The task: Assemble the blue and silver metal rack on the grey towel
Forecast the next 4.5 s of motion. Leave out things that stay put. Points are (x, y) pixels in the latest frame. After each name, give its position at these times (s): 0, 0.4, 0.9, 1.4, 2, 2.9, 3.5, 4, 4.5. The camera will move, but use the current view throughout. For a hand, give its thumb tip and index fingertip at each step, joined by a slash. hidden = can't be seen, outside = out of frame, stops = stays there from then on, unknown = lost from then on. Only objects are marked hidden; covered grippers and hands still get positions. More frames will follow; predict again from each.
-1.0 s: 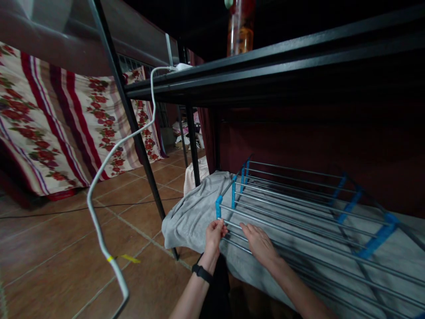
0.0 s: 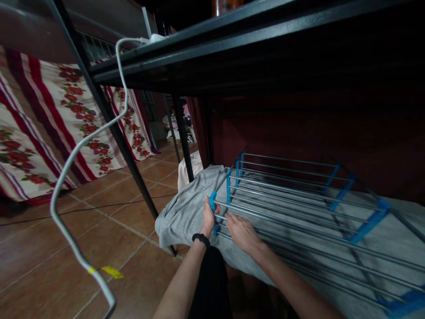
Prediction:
silver metal rod: hidden hidden hidden (296, 271) (291, 272) (292, 263) (286, 269) (301, 274) (305, 278)
left hand: (206, 197)/(217, 209) (205, 198)/(214, 207) (211, 216)/(213, 209) (220, 232)/(224, 226) (222, 238)/(226, 232) (220, 239)/(225, 237) (211, 237)/(218, 235) (231, 248)/(234, 244) (230, 251)/(236, 243)
right hand: (229, 225)/(224, 217) (217, 217)/(216, 216) (222, 220)/(218, 219) (231, 231)/(226, 230) (349, 291)/(346, 286) (377, 291)/(378, 286) (386, 310)/(378, 306) outside unknown

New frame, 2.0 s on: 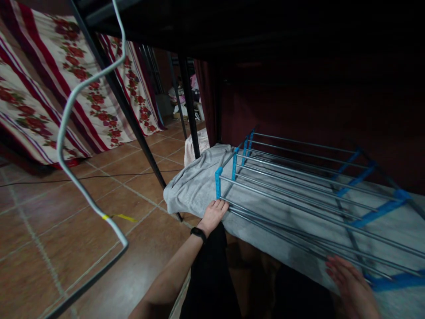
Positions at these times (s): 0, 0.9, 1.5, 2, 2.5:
silver metal rod: (286, 243) (288, 237) (282, 240) (294, 246) (298, 250)
left hand: (223, 209)/(227, 205) (221, 211)/(226, 209) (213, 208)/(220, 208) (231, 219)/(234, 216) (229, 221)/(236, 216)
right hand: (337, 264)/(335, 260) (364, 267)/(367, 263) (369, 282)/(362, 278) (380, 292)/(386, 294) unknown

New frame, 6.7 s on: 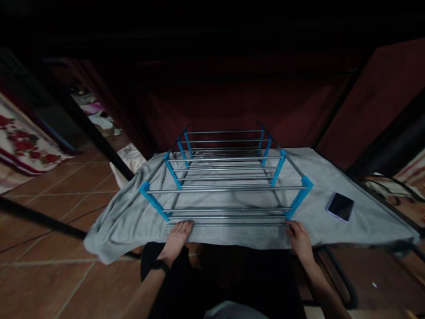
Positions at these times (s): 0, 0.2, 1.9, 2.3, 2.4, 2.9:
left hand: (182, 234)/(194, 224) (183, 234)/(194, 223) (179, 231)/(184, 227) (174, 230)/(172, 225) stops

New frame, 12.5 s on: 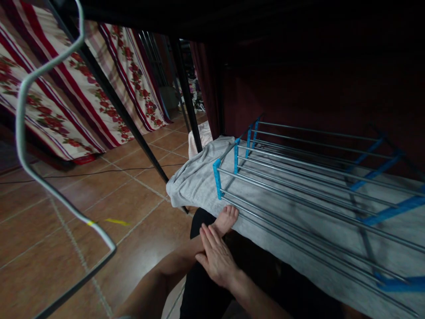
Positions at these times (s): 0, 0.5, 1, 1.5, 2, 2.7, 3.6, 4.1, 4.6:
right hand: (204, 252)/(205, 223) (257, 231)/(268, 211) (266, 254)/(264, 239) (294, 269)/(291, 257) (402, 313)/(411, 300) (373, 298)/(390, 291) (246, 227)/(258, 207) (262, 279)/(255, 273) (324, 275)/(318, 262)

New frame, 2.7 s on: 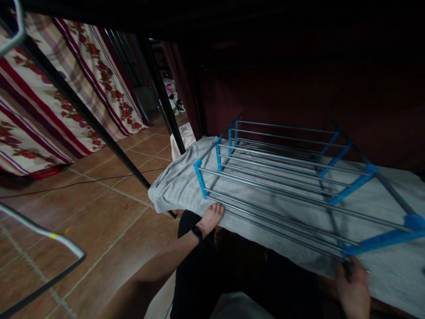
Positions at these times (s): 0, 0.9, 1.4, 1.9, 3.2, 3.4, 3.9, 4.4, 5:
silver metal rod: (284, 236) (286, 236) (286, 236) (285, 235) (265, 226) (267, 224) (267, 218) (268, 215) (268, 214)
left hand: (218, 212)/(220, 211) (218, 211)/(218, 215) (218, 213)/(220, 213) (218, 213)/(220, 212) (209, 208)/(210, 204) (209, 207)/(209, 202) (203, 209)/(203, 204) stops
right hand: (337, 265)/(350, 256) (227, 221)/(237, 200) (248, 268)/(242, 263) (299, 253)/(295, 243) (355, 266)/(356, 264) (368, 263)/(369, 262) (367, 243)/(358, 237) (369, 233)/(361, 228) (371, 232)/(361, 228)

